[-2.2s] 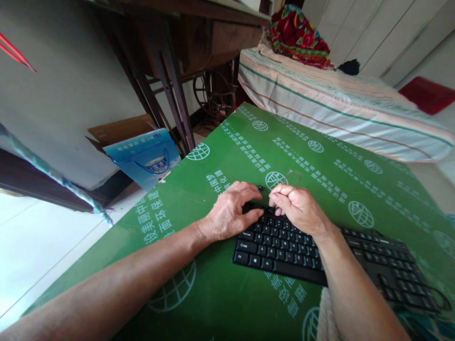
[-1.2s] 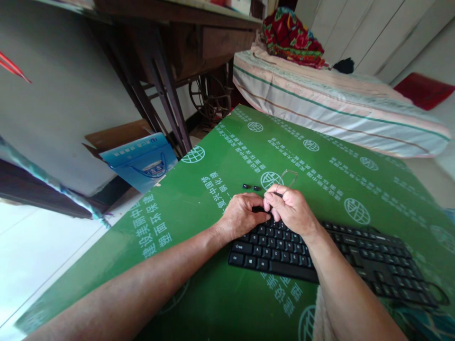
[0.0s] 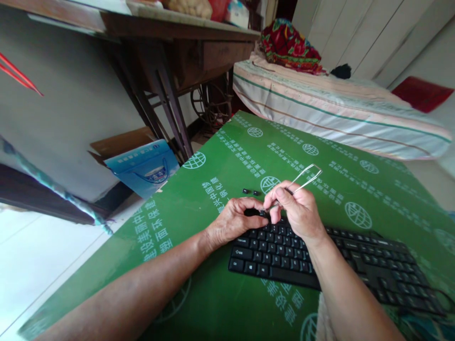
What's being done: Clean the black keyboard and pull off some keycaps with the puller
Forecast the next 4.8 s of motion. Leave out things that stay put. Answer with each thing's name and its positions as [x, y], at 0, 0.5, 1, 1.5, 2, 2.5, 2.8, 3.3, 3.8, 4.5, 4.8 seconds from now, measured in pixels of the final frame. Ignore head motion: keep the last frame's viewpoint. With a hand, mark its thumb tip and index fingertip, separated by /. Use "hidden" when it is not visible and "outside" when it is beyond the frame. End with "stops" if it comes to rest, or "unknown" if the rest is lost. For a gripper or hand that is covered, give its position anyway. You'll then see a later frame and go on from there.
wire keycap puller with black handle: [289, 192] [288, 193] [288, 194] [274, 207] [273, 212] [277, 207] [278, 205] stops
left hand: [270, 223]/[272, 217] [268, 218]/[266, 212] [266, 215]/[268, 205] [267, 217]/[264, 199] [267, 223]/[266, 195] [263, 219]/[265, 193] [262, 215]/[265, 195] [262, 215]/[262, 207] stops
right hand: [275, 189]/[272, 200] [275, 191]/[268, 199] [273, 192]/[266, 199] [265, 209]/[257, 209] [266, 215]/[249, 211] [265, 213]/[258, 218] [267, 212]/[260, 217] [269, 211]/[258, 210] [268, 211]/[259, 209] [266, 212]/[259, 210] [265, 212]/[257, 209]

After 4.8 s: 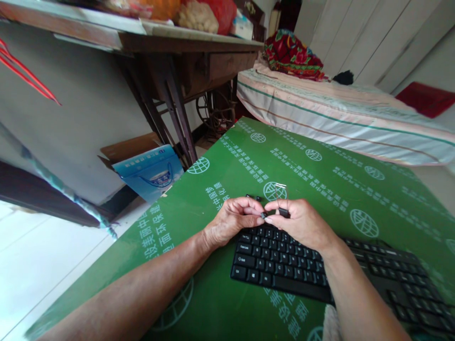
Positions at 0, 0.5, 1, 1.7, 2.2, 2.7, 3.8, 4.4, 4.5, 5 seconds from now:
wire keycap puller with black handle: [284, 210] [288, 204] [277, 201] [277, 198] [273, 199] [278, 192] [289, 171] stops
black keycap: [258, 199] [258, 199] [258, 199] [258, 199] [258, 195] hidden [282, 170] stops
black keycap: [263, 215] [275, 204] [269, 201] [272, 199] [269, 200] [275, 194] [285, 173] stops
left hand: [266, 223]/[264, 215] [267, 217]/[263, 208] [253, 204]/[250, 204] [247, 201]/[253, 189] [253, 199]/[256, 200] unknown
right hand: [268, 218]/[261, 214] [279, 207]/[275, 205] [272, 205]/[270, 204] [275, 202]/[273, 201] [273, 203]/[271, 203] [278, 195]/[276, 195] [288, 176]/[287, 176] stops

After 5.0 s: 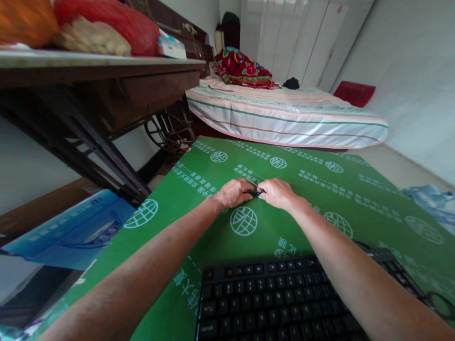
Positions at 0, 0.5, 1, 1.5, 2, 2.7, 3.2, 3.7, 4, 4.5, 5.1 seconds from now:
left hand: [250, 197]/[255, 195] [250, 195]/[251, 196] [250, 193]/[252, 192] [249, 196]/[250, 193] [244, 194]/[246, 192] stops

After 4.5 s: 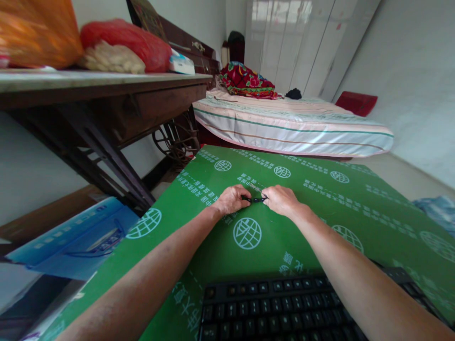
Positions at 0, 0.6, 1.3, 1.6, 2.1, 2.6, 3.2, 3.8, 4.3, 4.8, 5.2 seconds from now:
wire keycap puller with black handle: [264, 196] [265, 196] [273, 196] [307, 200] [292, 267] [279, 270] [270, 278] [265, 279] [265, 282] [267, 282] [270, 280]
left hand: [248, 204]/[252, 201] [248, 205]/[251, 201] [246, 207]/[249, 199] [233, 223]/[234, 220] [222, 295]/[225, 283] [240, 305]/[245, 290] [243, 310]/[248, 293] [245, 312]/[250, 292] [245, 311]/[249, 295] stops
right hand: [265, 202]/[265, 202] [266, 202]/[265, 202] [270, 200]/[272, 202] [291, 196]/[292, 211] [271, 277]/[266, 275] [261, 282]/[260, 282] [254, 288]/[255, 294] [249, 291]/[253, 299] [249, 293]/[252, 298] [249, 294]/[257, 299] [257, 288]/[259, 296]

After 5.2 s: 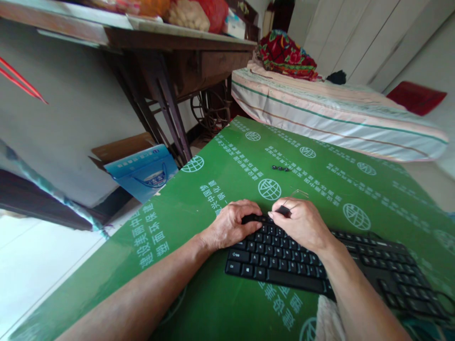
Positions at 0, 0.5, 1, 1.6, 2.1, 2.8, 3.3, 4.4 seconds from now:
wire keycap puller with black handle: [284, 210] [285, 209] [284, 209] [285, 212] [289, 212] [300, 204] [301, 203] [304, 201]
left hand: [262, 225]/[265, 219] [262, 226]/[265, 219] [263, 226]/[267, 219] [263, 227]/[267, 220] [263, 227]/[270, 222] [268, 229]/[271, 214] [276, 218]/[274, 219] [273, 220]/[268, 214]
right hand: [273, 213]/[274, 218] [271, 216]/[273, 222] [270, 212]/[275, 219] [275, 215]/[279, 216] [278, 215]/[283, 217] [278, 207]/[288, 210] [278, 202]/[288, 208] [285, 199]/[291, 203]

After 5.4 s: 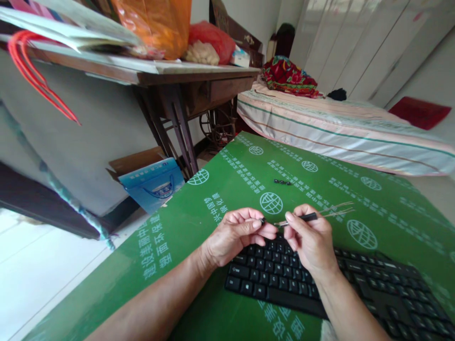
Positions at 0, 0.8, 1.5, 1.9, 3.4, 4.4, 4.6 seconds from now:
wire keycap puller with black handle: [309, 217] [347, 206] [375, 202] [368, 202] [364, 202] [354, 201] [324, 208]
black keycap: [262, 221] [274, 215] [298, 176] [293, 178] [294, 180] [302, 181] [302, 181]
left hand: [264, 223]/[264, 221] [276, 224]/[272, 218] [295, 180]/[296, 177] [291, 182]/[293, 179] [290, 183]/[292, 180] [278, 187]/[277, 187] [273, 214]/[275, 211]
right hand: [288, 214]/[295, 220] [323, 199]/[329, 206] [357, 190]/[358, 200] [352, 190]/[353, 200] [347, 191]/[349, 201] [332, 197]/[338, 204] [306, 212]/[315, 215]

